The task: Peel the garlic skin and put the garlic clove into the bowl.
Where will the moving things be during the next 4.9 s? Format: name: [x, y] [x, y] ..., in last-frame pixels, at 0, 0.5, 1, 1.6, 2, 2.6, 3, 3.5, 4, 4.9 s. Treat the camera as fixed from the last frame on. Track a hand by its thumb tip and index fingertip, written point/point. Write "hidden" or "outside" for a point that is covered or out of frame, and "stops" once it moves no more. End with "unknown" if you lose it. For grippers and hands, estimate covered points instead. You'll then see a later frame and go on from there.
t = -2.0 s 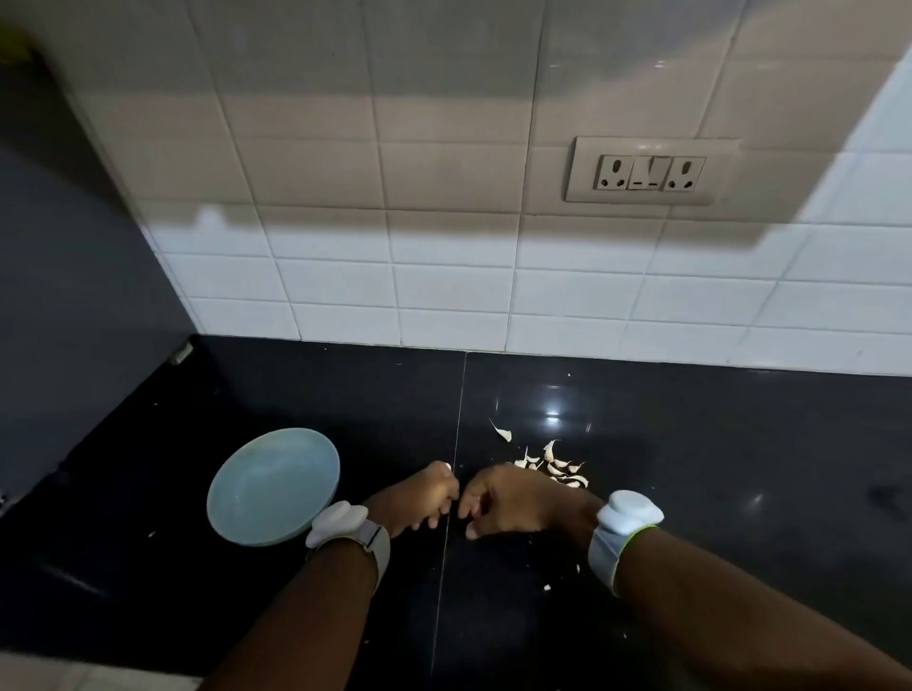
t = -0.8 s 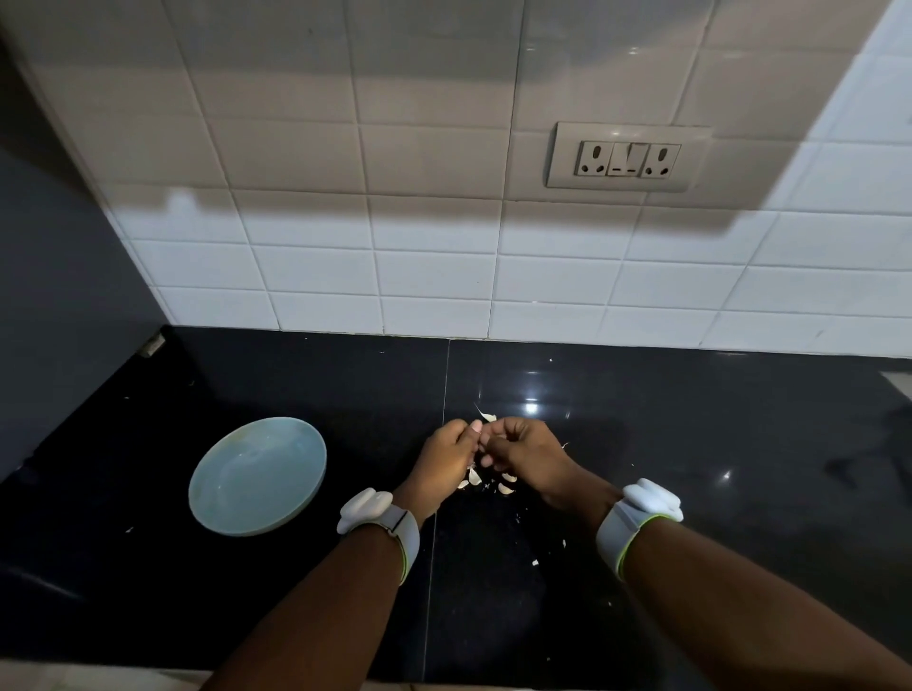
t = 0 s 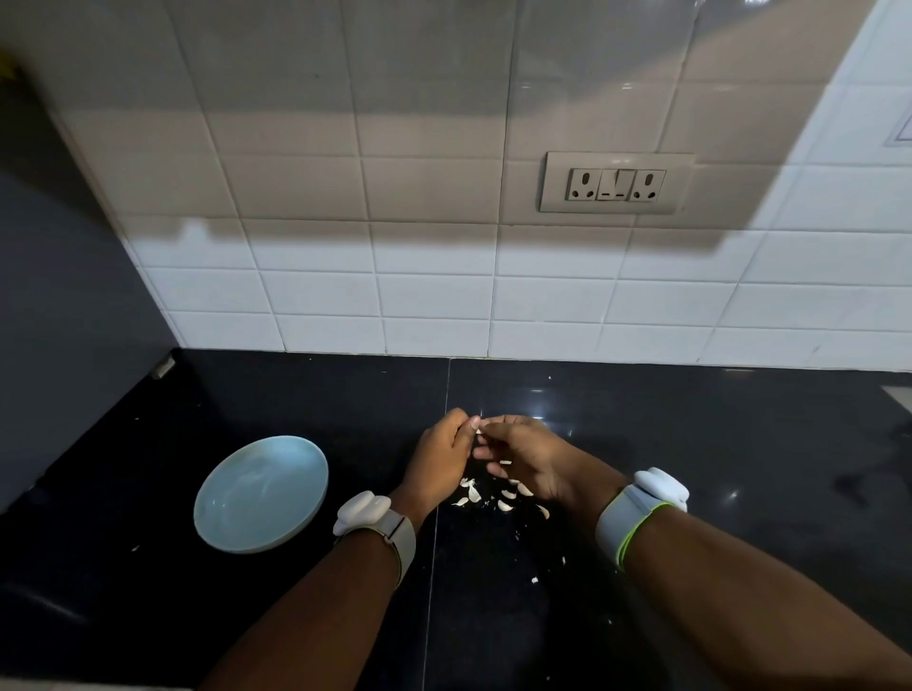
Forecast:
garlic clove: [477, 429] [471, 453] [469, 447] [440, 431] [428, 433] [434, 437] [480, 418] [490, 402] [514, 387] [516, 389]
left hand: [475, 419]/[466, 445] [466, 447]/[467, 457] [467, 445]/[469, 451] [439, 428]/[441, 431] [427, 431]/[424, 430] [433, 436]/[437, 437] [474, 415]/[475, 424] [488, 401]/[488, 407] [491, 408]/[497, 406] [514, 381]/[510, 392]
right hand: [480, 425]/[476, 428] [506, 457]/[500, 462] [479, 446]/[471, 447] [484, 457]/[481, 458] [480, 463]/[480, 464] [479, 467]/[475, 468] [488, 425]/[476, 422] [495, 411]/[483, 399] [511, 398]/[504, 387] [521, 395]/[513, 392]

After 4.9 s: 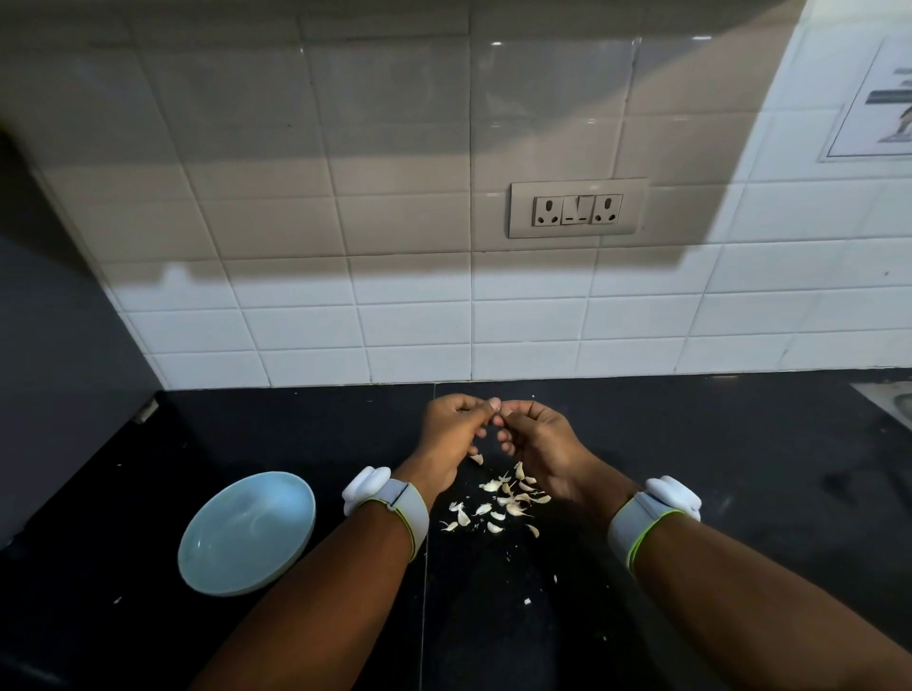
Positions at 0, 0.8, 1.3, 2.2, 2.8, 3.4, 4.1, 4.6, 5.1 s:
garlic clove: [496, 409] [491, 401] [487, 402] [513, 396] [506, 392] [497, 384] [505, 395] [510, 397] [510, 404]
left hand: [494, 401]/[490, 413] [478, 402]/[487, 405] [478, 406]/[484, 409] [502, 403]/[500, 409] [498, 403]/[506, 413] [488, 392]/[501, 409] [494, 400]/[503, 418] [509, 422]/[503, 405] [506, 406]/[505, 406]
right hand: [501, 414]/[493, 412] [500, 407]/[490, 406] [495, 404]/[487, 413] [513, 400]/[514, 397] [514, 391]/[504, 396] [512, 411]/[519, 416] [511, 389]/[507, 399] [521, 388]/[513, 395] [515, 400]/[509, 400]

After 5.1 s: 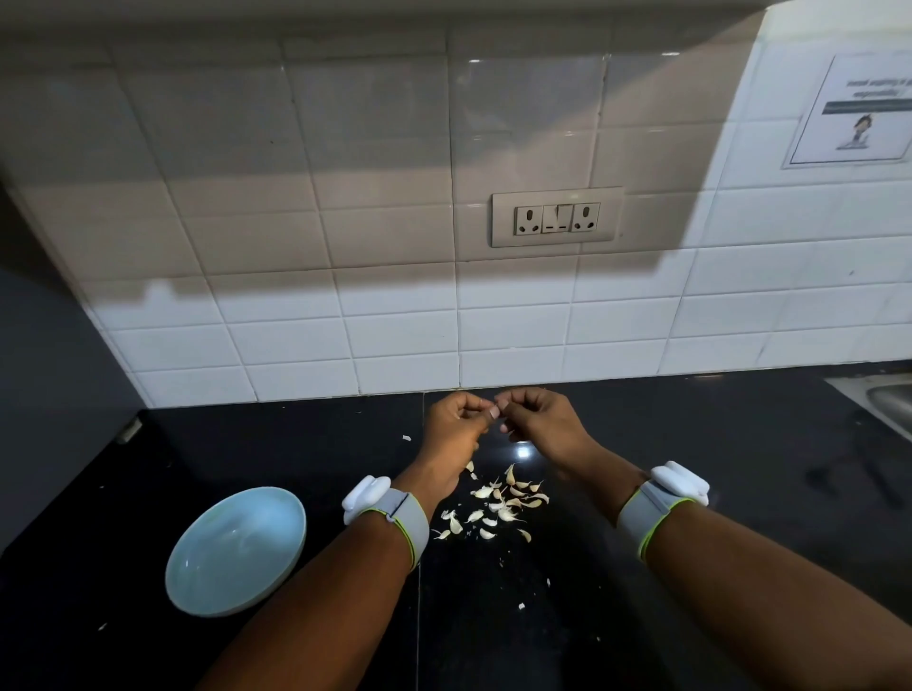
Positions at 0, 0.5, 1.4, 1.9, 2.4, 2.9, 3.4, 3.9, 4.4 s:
garlic clove: [497, 410] [498, 401] [497, 408] [497, 406] [506, 397] [504, 400] [502, 394] [501, 392] [499, 399]
left hand: [494, 412]/[492, 412] [485, 408]/[484, 425] [489, 405]/[501, 427] [486, 401]/[496, 423] [493, 401]/[505, 423] [498, 401]/[501, 404] [482, 408]/[487, 407] [479, 432]/[475, 420] [495, 408]/[494, 402]
right hand: [503, 405]/[496, 406] [511, 398]/[504, 397] [503, 410]/[496, 412] [506, 411]/[494, 411] [515, 397]/[509, 393] [505, 404]/[495, 392] [505, 398]/[498, 388] [506, 399]/[500, 387] [503, 407]/[501, 396]

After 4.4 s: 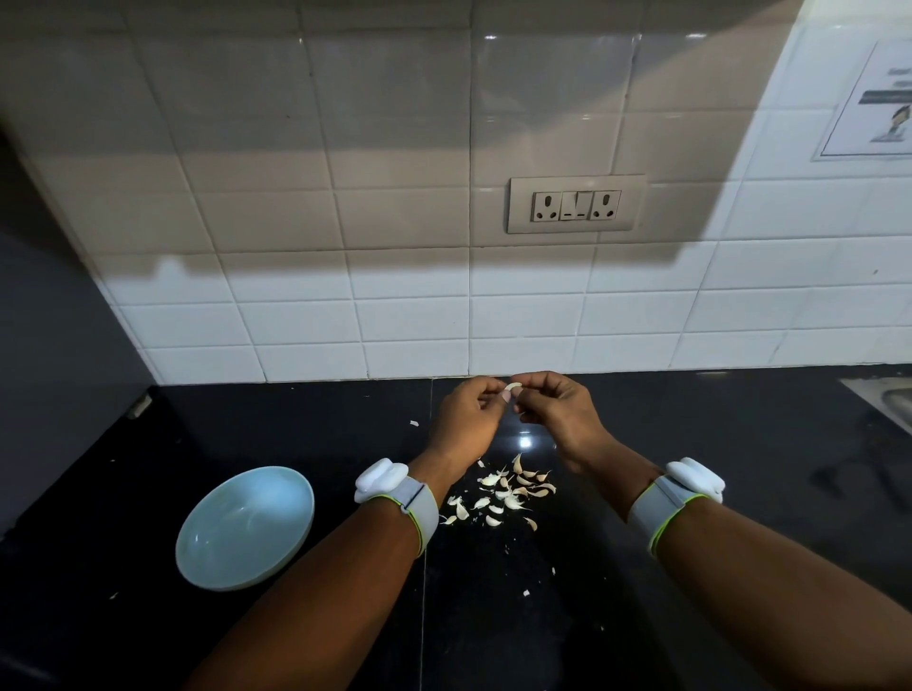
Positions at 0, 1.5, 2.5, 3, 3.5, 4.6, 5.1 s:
garlic clove: [512, 388] [510, 393] [495, 382] [494, 380] [495, 384] [487, 396] [496, 390]
left hand: [507, 396]/[506, 390] [498, 392]/[496, 395] [483, 379]/[497, 397] [483, 370]/[496, 391] [486, 380]/[487, 404] [479, 394]/[486, 412] [496, 399]/[493, 392]
right hand: [515, 395]/[513, 385] [513, 384]/[515, 399] [494, 389]/[489, 391] [496, 380]/[500, 389] [505, 388]/[503, 395] [499, 402]/[487, 394] [506, 389]/[502, 391]

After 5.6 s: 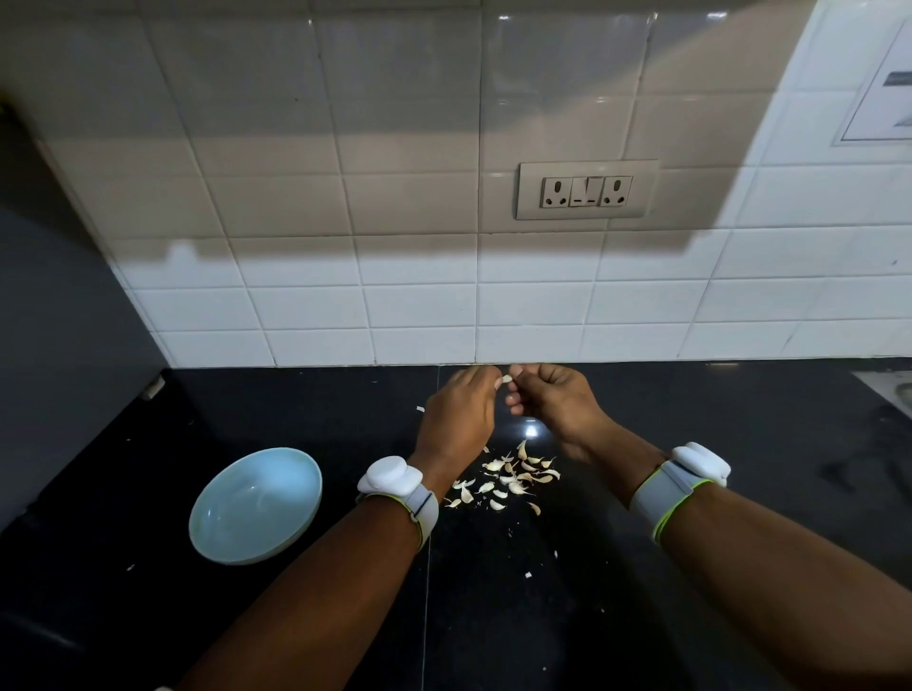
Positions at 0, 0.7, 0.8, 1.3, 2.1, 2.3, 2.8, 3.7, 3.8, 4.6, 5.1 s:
garlic clove: [506, 379] [498, 377] [501, 374] [499, 366] [503, 365] [498, 374] [495, 373] [484, 381] [488, 378] [498, 368] [498, 364]
left hand: [490, 383]/[494, 386] [483, 377]/[496, 380] [492, 374]/[499, 379] [493, 368]/[495, 371] [481, 378]/[489, 388] [490, 368]/[497, 389] [491, 366]/[501, 384] [473, 368]/[483, 398] [478, 369]/[483, 398] [493, 373]/[493, 374] [493, 371]/[498, 372]
right hand: [513, 370]/[507, 380] [507, 381]/[501, 375] [509, 380]/[507, 371] [510, 371]/[501, 364] [509, 370]/[503, 375] [505, 381]/[496, 380] [501, 376]/[491, 384] [497, 390]/[485, 377] [498, 385]/[487, 375] [504, 374]/[498, 367] [507, 369]/[498, 370]

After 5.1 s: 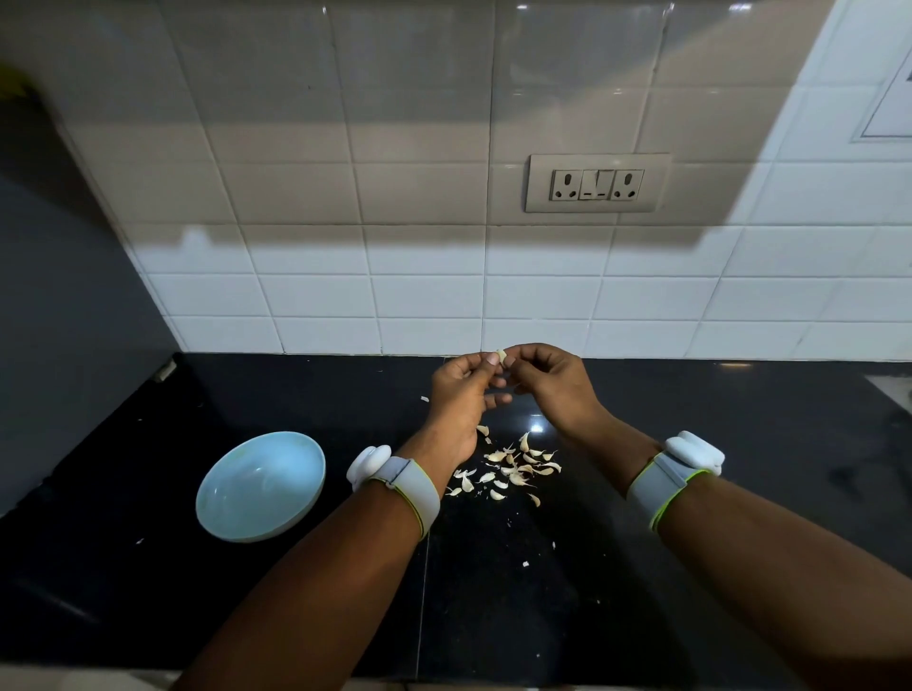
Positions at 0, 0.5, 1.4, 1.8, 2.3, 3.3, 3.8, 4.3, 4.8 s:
garlic clove: [502, 355] [517, 346] [505, 355] [499, 353] [504, 354] [509, 365] [516, 381] [516, 377] [520, 371]
left hand: [496, 361]/[501, 363] [500, 376]/[493, 391] [500, 357]/[503, 361] [493, 359]/[497, 361] [500, 358]/[504, 362] [502, 371]/[493, 385] [510, 385]/[500, 389] [512, 385]/[502, 390] [512, 372]/[510, 384]
right hand: [510, 359]/[501, 360] [522, 352]/[517, 350] [509, 367]/[503, 353] [505, 367]/[498, 353] [508, 356]/[499, 350] [517, 367]/[514, 365] [520, 379]/[514, 380] [516, 373]/[515, 389] [526, 367]/[516, 376]

